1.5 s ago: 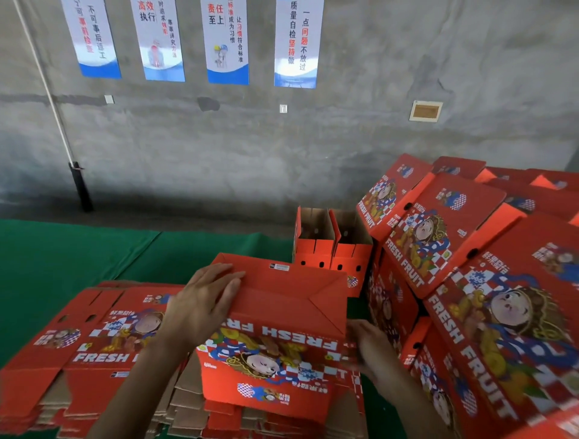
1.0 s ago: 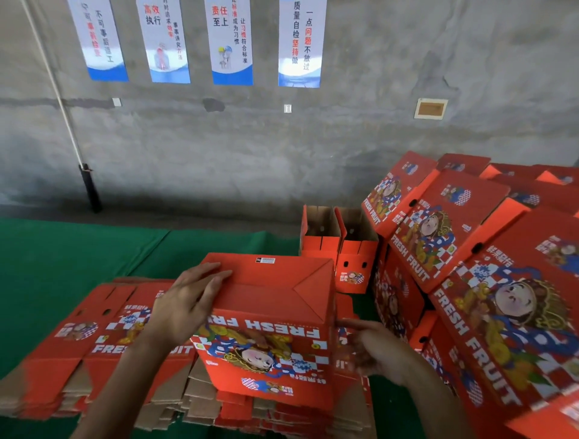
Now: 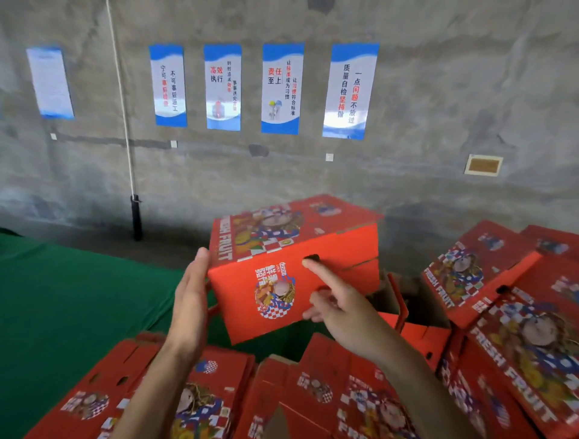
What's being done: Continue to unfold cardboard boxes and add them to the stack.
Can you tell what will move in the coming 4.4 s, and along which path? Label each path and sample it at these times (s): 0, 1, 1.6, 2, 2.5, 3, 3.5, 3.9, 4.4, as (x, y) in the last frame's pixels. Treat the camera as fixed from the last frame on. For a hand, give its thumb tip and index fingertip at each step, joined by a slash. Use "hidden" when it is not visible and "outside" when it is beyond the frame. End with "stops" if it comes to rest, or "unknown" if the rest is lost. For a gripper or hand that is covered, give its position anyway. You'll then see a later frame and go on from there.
red fruit cardboard box: (294, 267) (330, 298) (339, 322) stops
red fruit cardboard box: (348, 398) (348, 398) (351, 432) outside outside outside outside outside outside
left hand: (206, 252)/(226, 253) (312, 326)/(318, 334) (278, 365)/(280, 350) (274, 423)/(265, 407) outside (255, 376)/(261, 387) (220, 379)/(256, 359) outside/(267, 382) (314, 426)/(286, 362)
right hand: (314, 289)/(301, 259) (319, 339)/(318, 328) (406, 420)/(424, 417) outside outside outside outside (486, 417)/(499, 425) outside

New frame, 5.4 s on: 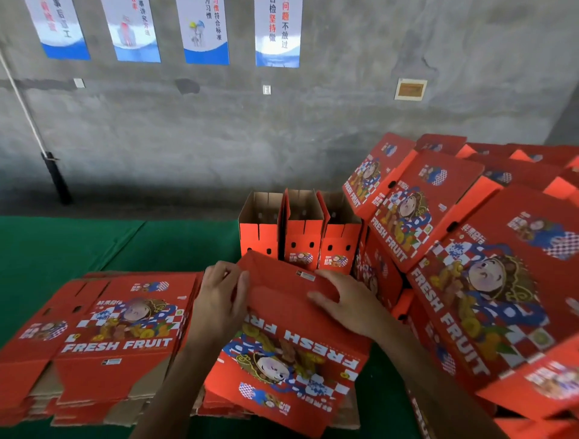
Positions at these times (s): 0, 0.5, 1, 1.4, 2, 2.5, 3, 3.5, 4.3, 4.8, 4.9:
red fruit cardboard box: (288, 339) (279, 325) (248, 278) (221, 167) (209, 194) (229, 218) stops
red fruit cardboard box: (275, 423) (275, 423) (275, 423) (275, 423) (275, 423) (275, 423) (275, 423) (217, 320) hidden (262, 345) (260, 333)
left hand: (245, 274)/(245, 282) (227, 257)/(230, 267) (182, 229)/(193, 231) (177, 211)/(166, 195) (189, 213)/(204, 222) (212, 229)/(228, 237) (206, 234)/(207, 236) (217, 335)/(212, 321) (194, 354)/(199, 372) unknown
right hand: (310, 290)/(315, 271) (332, 328)/(330, 348) (314, 311)/(312, 281) (227, 242)/(220, 206) (208, 242)/(199, 220) (232, 251)/(232, 253) (253, 266)/(254, 268) (307, 361)/(320, 340) (357, 335)/(364, 314) unknown

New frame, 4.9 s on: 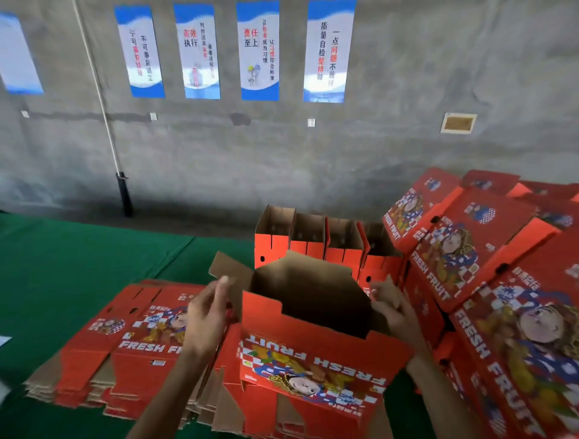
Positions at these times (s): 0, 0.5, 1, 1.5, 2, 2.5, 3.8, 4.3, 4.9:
red fruit cardboard box: (312, 335) (308, 332) (307, 349) (303, 357) (289, 341) (287, 327) (264, 332) (262, 339) (250, 348)
left hand: (225, 281)/(239, 282) (261, 296)/(238, 271) (277, 306)/(280, 305) (270, 302)/(271, 303) (259, 299)/(259, 303) (276, 307)/(274, 291) (235, 308)/(233, 317) (227, 313)/(222, 296) (207, 312)/(195, 296)

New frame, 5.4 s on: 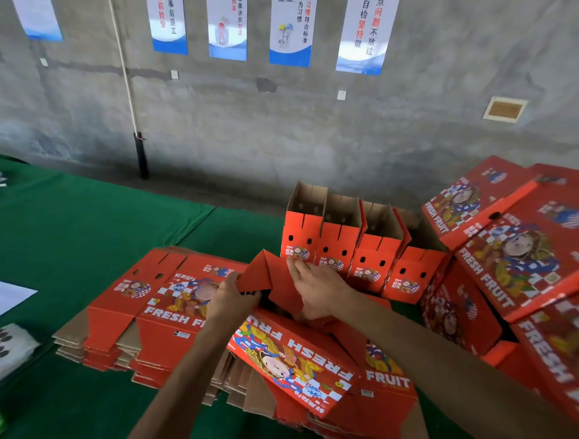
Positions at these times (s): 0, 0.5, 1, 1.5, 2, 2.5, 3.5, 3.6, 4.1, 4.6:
red fruit cardboard box: (299, 339) (295, 334) (297, 336) (303, 331) (302, 324) (300, 328) (296, 326) (299, 323) (294, 310) (279, 309)
left hand: (255, 294)/(246, 280) (255, 291)/(238, 268) (257, 278)/(245, 271) (308, 326)/(289, 306) (328, 364)/(316, 310) (328, 364)/(317, 304) (292, 342)/(280, 313) (289, 344)/(276, 302) (268, 318)/(249, 276) (256, 298)/(236, 277)
right hand: (293, 317)/(289, 253) (287, 261)/(282, 257) (292, 300)/(299, 271) (302, 268)/(294, 261) (312, 253)/(307, 265) (298, 283)/(298, 268) (286, 287)/(293, 264) (292, 255)/(296, 268) (346, 246)/(352, 279) (336, 319)/(335, 327)

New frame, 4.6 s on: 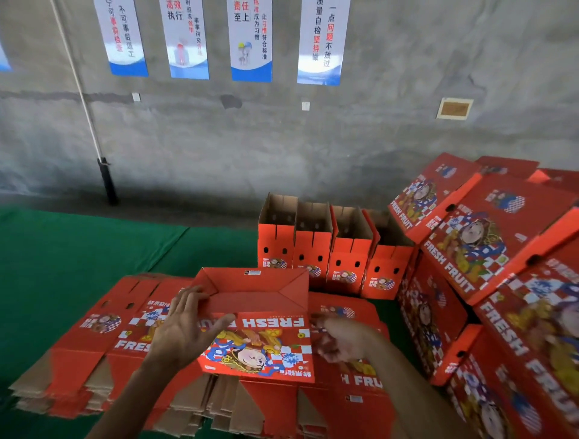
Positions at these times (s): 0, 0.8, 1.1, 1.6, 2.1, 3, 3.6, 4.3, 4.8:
red fruit cardboard box: (256, 324) (232, 334) (213, 282) (197, 202) (224, 213) (234, 233) stops
red fruit cardboard box: (321, 380) (321, 380) (321, 380) (321, 380) (321, 380) (321, 380) (366, 366) (424, 382) (370, 300)
left hand: (229, 317)/(208, 298) (178, 321)/(184, 303) (154, 290)/(163, 282) (166, 226)/(184, 235) (214, 231)/(221, 239) (248, 268)/(242, 260) (298, 409)/(260, 349) (266, 343)/(266, 344) (228, 270)/(232, 283)
right hand: (313, 326)/(313, 334) (310, 340)/(300, 327) (283, 292)/(272, 263) (198, 255)/(182, 226) (224, 261)/(219, 238) (276, 275)/(275, 258) (357, 384)/(369, 363) (409, 319)/(403, 319) (394, 262)/(388, 277)

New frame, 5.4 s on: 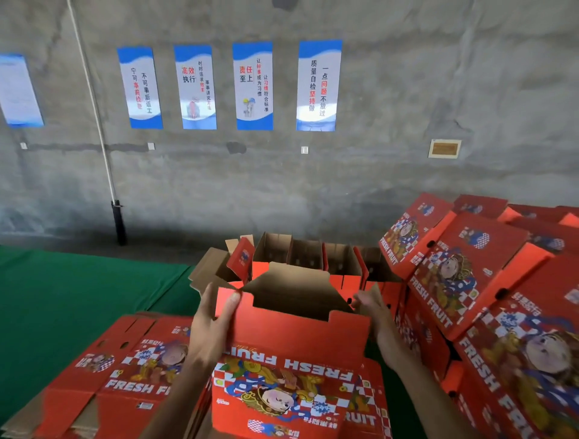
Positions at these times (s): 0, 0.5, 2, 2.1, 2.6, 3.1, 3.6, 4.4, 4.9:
red fruit cardboard box: (289, 353) (301, 330) (274, 331) (270, 331) (258, 344) (250, 346) (307, 245) (390, 206) (379, 216)
left hand: (235, 293)/(231, 280) (262, 315)/(275, 296) (262, 300)/(270, 294) (258, 299)/(262, 286) (237, 298)/(243, 288) (221, 304)/(231, 291) (257, 221)/(270, 223) (369, 229)/(378, 234) (364, 245)/(367, 240)
right hand: (352, 297)/(351, 295) (375, 287)/(351, 291) (307, 290)/(314, 296) (333, 277)/(331, 283) (329, 356)/(326, 362) (331, 361)/(319, 349) (334, 273)/(326, 248) (383, 244)/(378, 228) (382, 248)/(379, 237)

